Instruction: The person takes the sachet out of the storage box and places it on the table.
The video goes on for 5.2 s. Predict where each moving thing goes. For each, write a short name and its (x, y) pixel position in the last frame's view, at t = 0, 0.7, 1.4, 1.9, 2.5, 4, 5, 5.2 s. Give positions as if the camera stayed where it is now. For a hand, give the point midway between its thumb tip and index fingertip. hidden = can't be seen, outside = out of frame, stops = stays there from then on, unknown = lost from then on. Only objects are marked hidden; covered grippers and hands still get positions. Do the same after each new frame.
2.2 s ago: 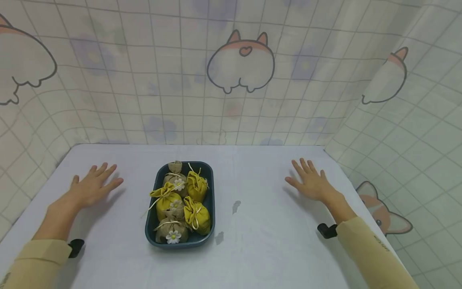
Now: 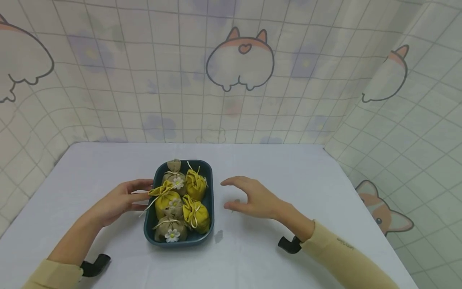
yellow drawstring sachet: (196, 215) (196, 215) (196, 215) (193, 214) (195, 217) (204, 198) (237, 182) (242, 179)
right hand: (223, 193) (201, 202) (190, 207) (189, 209) (188, 208) (202, 182) (235, 168) (241, 165)

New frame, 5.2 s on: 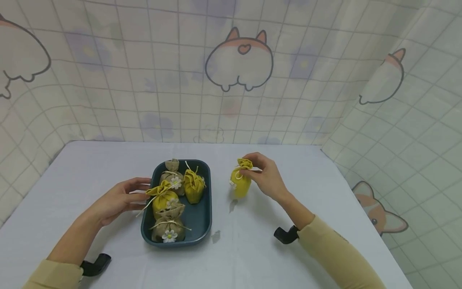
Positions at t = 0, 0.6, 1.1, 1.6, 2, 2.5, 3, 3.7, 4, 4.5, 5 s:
yellow drawstring sachet: (241, 179) (256, 171) (258, 172) (260, 173) stops
right hand: (239, 165) (254, 157) (256, 159) (258, 161) (259, 162) (259, 159) (254, 154) (226, 155) (215, 162) (201, 170) (195, 174)

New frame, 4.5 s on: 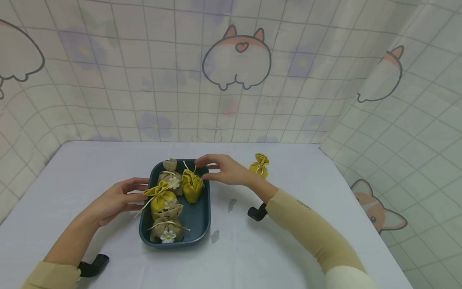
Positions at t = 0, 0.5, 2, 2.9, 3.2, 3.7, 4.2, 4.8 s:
yellow drawstring sachet: (192, 186) (192, 186) (192, 186) (194, 177) (196, 177) (208, 178) (230, 179) (252, 184)
right hand: (200, 170) (193, 174) (191, 174) (196, 162) (199, 163) (212, 163) (233, 166) (256, 170)

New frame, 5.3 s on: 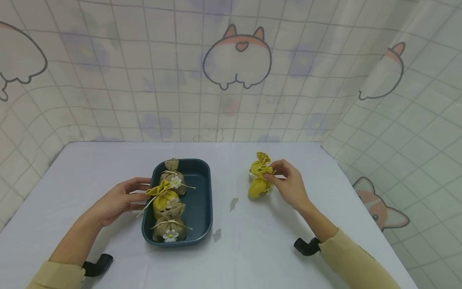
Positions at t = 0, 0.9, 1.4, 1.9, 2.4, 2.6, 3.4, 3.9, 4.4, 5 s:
right hand: (265, 171) (263, 172) (263, 166) (252, 165) (228, 176) (217, 183) (186, 203) (177, 209) (174, 212) (174, 211)

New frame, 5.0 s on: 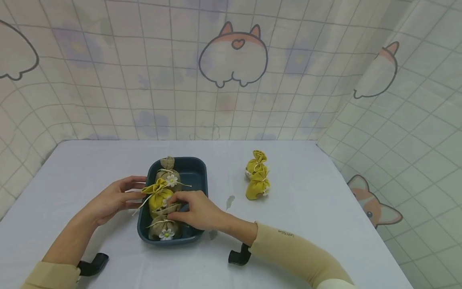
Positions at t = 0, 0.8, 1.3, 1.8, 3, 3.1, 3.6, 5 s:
burlap sachet with daisy: (165, 224) (170, 218) (174, 212) (187, 197) (235, 195) (240, 198) (252, 200) (252, 203)
right hand: (170, 210) (173, 204) (178, 197) (193, 182) (240, 182) (244, 185) (255, 187) (259, 175)

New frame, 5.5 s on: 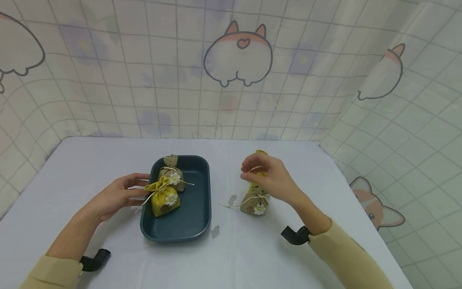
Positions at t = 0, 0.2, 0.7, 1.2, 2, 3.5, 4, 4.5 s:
yellow drawstring sachet: (165, 199) (165, 199) (165, 199) (165, 199) (165, 199) (166, 200) (170, 194) (179, 185)
right hand: (241, 172) (231, 172) (204, 173) (184, 179) (166, 182) (168, 190) (174, 182) (183, 174)

